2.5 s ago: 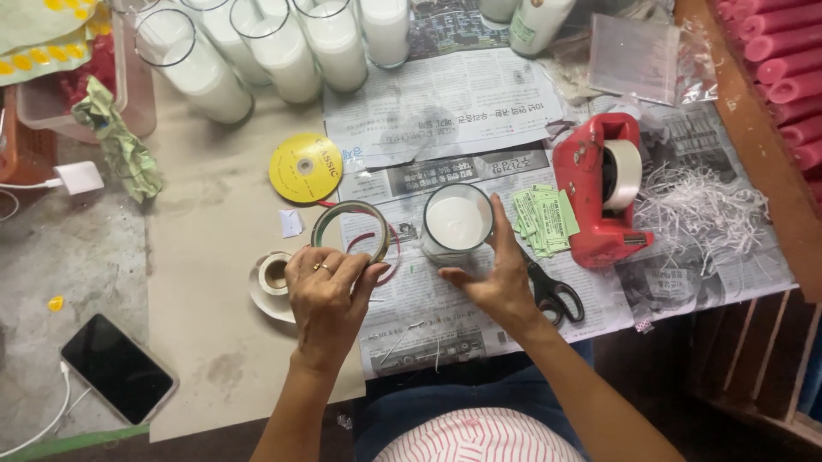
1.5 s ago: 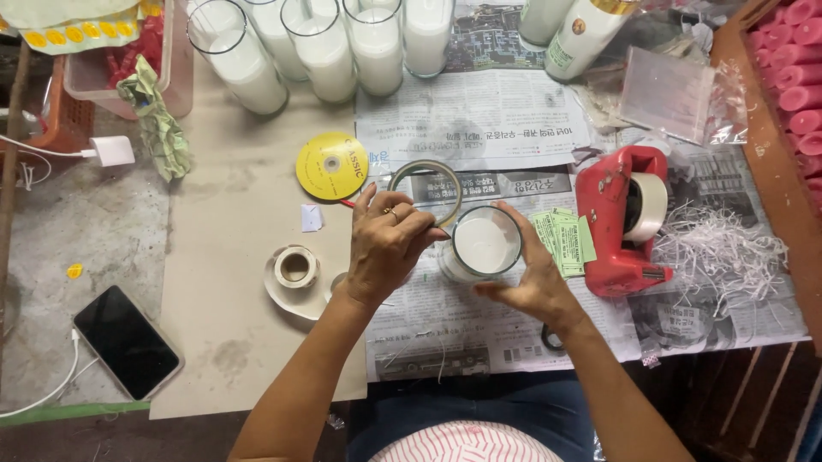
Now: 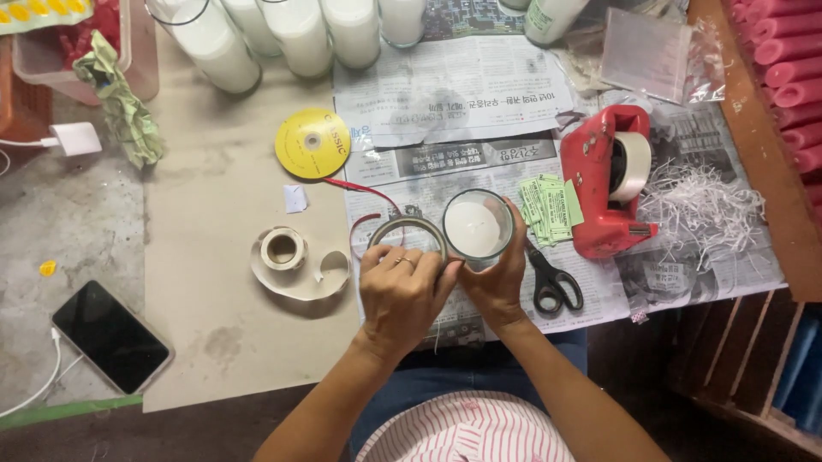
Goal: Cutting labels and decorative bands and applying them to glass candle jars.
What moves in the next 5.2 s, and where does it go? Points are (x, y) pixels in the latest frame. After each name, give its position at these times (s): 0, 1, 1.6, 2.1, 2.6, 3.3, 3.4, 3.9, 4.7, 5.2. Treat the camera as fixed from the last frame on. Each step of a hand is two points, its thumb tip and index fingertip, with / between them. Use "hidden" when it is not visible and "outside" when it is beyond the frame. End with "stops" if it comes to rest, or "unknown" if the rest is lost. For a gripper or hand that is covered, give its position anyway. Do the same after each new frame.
roll of gold foil tape: (407, 246) (424, 167) (404, 199) (409, 246) (382, 177) (438, 174) (436, 176) (413, 209) (381, 161) (449, 161)
left hand: (457, 261)/(436, 274) (442, 201)/(425, 197) (433, 233)/(417, 233) (453, 263)/(434, 276) (399, 212)/(383, 210) (449, 212)/(436, 204) (448, 215)/(435, 208) (452, 240)/(436, 246) (401, 202)/(382, 200) (454, 200)/(441, 193)
right hand: (445, 253)/(509, 201) (456, 269)/(493, 189) (448, 277)/(498, 209) (450, 264)/(511, 199) (449, 267)/(509, 203) (477, 282)/(484, 191) (487, 278)/(488, 187) (488, 274)/(507, 204) (452, 262)/(514, 204) (482, 282)/(488, 188)

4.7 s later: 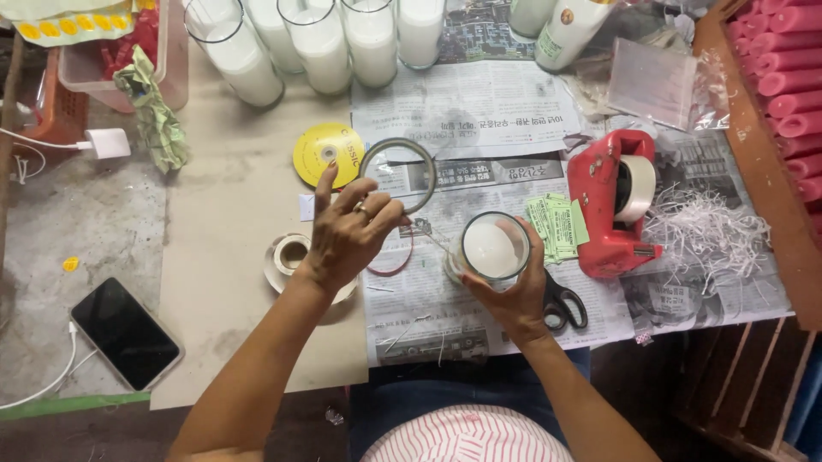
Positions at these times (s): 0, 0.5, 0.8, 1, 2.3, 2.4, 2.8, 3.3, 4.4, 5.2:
glass jar with white candle: (489, 250) (492, 246) (490, 249) (491, 247) (494, 252) (494, 251) (498, 253) (501, 242) (472, 256) (480, 263)
roll of gold foil tape: (397, 176) (461, 178) (463, 184) (435, 200) (429, 161) (439, 161) (469, 179) (450, 198) (407, 232) (381, 191)
left hand: (414, 215)/(396, 213) (464, 215)/(452, 207) (465, 218)/(455, 210) (460, 242)/(447, 236) (438, 196)/(430, 194) (448, 198)/(441, 195) (470, 215)/(464, 208) (459, 230)/(451, 226) (447, 245)/(426, 252) (399, 217)/(386, 217)
right hand: (460, 275)/(522, 221) (490, 295)/(497, 204) (472, 287)/(529, 209) (495, 291)/(498, 212) (465, 281)/(522, 220) (468, 284)/(520, 215) (484, 303)/(508, 211) (504, 286)/(513, 209) (447, 267)/(508, 201) (455, 282)/(499, 218)

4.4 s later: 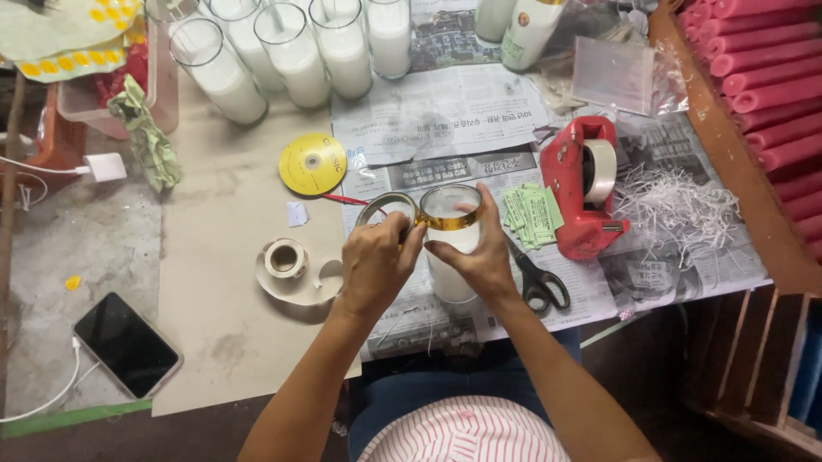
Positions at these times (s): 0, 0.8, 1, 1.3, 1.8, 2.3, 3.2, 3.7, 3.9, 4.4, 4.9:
glass jar with white candle: (452, 237) (461, 244) (464, 243) (470, 240) (485, 226) (489, 229) (483, 211) (489, 216) (488, 220) (496, 225) (479, 230)
roll of gold foil tape: (388, 218) (363, 184) (391, 176) (435, 188) (428, 208) (424, 208) (426, 270) (401, 231) (400, 219) (423, 181) (427, 183)
left hand: (426, 228)/(408, 236) (382, 207)/(370, 208) (406, 197)/(396, 199) (435, 205)/(431, 200) (447, 221)/(441, 219) (453, 225)/(436, 231) (451, 289)/(437, 296) (417, 250)/(403, 251) (415, 239)/(401, 238) (440, 206)/(427, 202) (444, 215)/(430, 207)
right hand: (429, 248)/(482, 184) (438, 263)/(476, 201) (446, 266)/(475, 201) (467, 272)/(465, 203) (498, 241)/(486, 195) (459, 246)/(515, 192) (453, 234)/(509, 185) (462, 241)/(511, 187) (463, 243)/(512, 188) (473, 251)/(515, 192) (474, 267)/(475, 197)

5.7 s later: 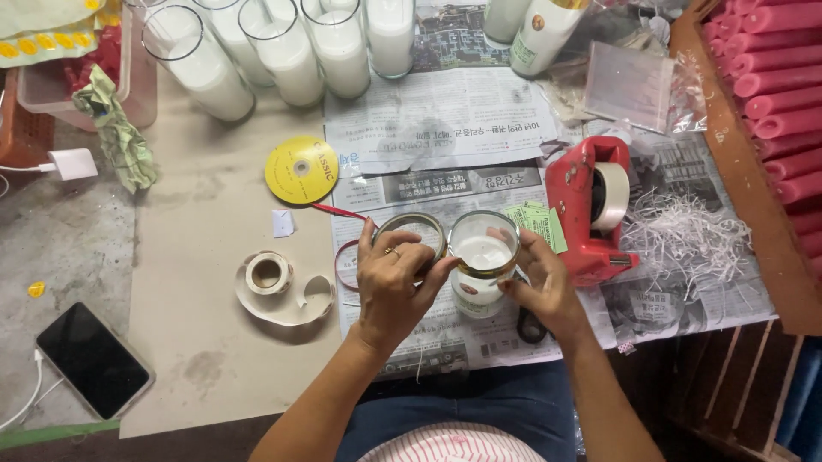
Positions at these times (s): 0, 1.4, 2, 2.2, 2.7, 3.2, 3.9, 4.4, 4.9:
glass jar with white candle: (483, 259) (487, 265) (478, 256) (483, 248) (492, 251) (474, 264) (473, 279) stops
roll of gold foil tape: (410, 240) (446, 201) (419, 217) (415, 226) (395, 211) (427, 195) (410, 234) (406, 246) (402, 240)
black-handled scissors: (529, 322) (529, 322) (529, 322) (529, 322) (529, 322) (529, 322) (529, 322) (580, 310) (494, 302)
left hand: (458, 260)/(433, 266) (455, 239)/(444, 231) (443, 253)/(428, 248) (451, 255)/(432, 253) (422, 245)/(407, 244) (439, 231)/(427, 224) (435, 272)/(420, 270) (430, 274)/(413, 283) (411, 271)/(406, 281)
right hand: (494, 290)/(503, 227) (480, 308)/(488, 226) (496, 295)/(511, 230) (485, 292)/(507, 226) (462, 281)/(512, 222) (461, 303)/(483, 227) (529, 312)/(530, 282) (601, 341)/(599, 306) (551, 326)/(560, 290)

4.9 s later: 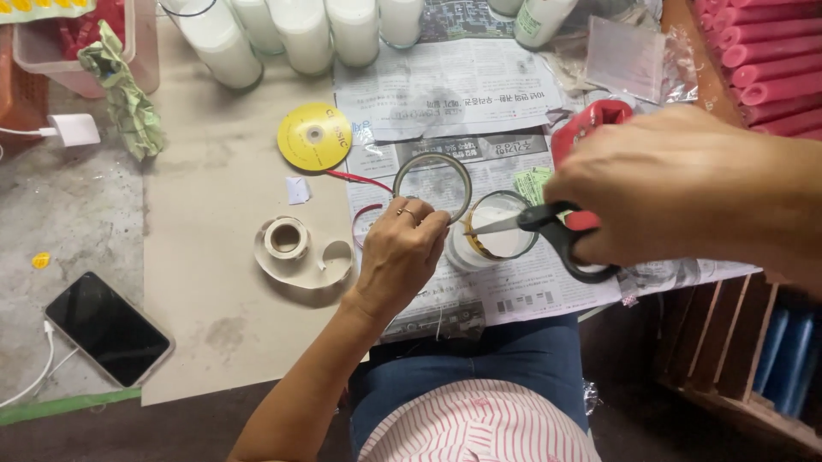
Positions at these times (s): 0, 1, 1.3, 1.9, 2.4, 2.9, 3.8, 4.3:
glass jar with white candle: (493, 231) (493, 231) (498, 231) (487, 201) (497, 196) stops
roll of gold foil tape: (432, 187) (356, 188) stops
black-handled scissors: (542, 221) (538, 250) (537, 237) stops
left hand: (443, 216)/(437, 228) (436, 254)/(438, 222) (473, 266)/(465, 217) (500, 240)/(455, 175) (500, 253)/(450, 181) (460, 272)/(418, 211) (522, 267)/(518, 271) (494, 260)/(490, 262)
right hand: (589, 248)/(593, 218) (541, 269)/(545, 250) (503, 290)/(513, 253) (559, 221)/(564, 190) (627, 195)/(624, 193) (600, 250)/(602, 251) (586, 246)/(546, 240) (523, 273)/(522, 265)

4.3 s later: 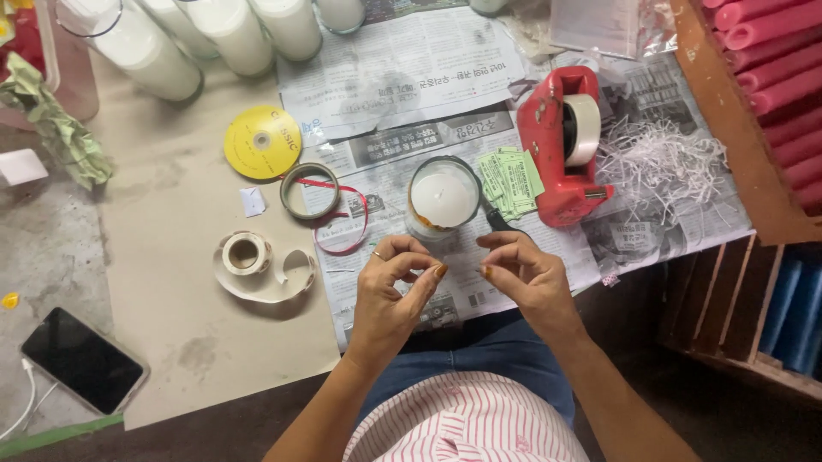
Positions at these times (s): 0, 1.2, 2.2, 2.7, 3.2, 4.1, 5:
left hand: (443, 267)/(440, 267) (424, 224)/(418, 219) (430, 234)/(438, 230) (436, 223)/(424, 227) (460, 216)/(444, 225) (436, 253)/(402, 164) (451, 275)/(447, 273)
right hand: (484, 272)/(483, 262) (464, 225)/(479, 216) (461, 234)/(458, 231) (450, 225)/(459, 225) (616, 179)/(613, 174) (568, 225)/(576, 231) (491, 255)/(483, 269)

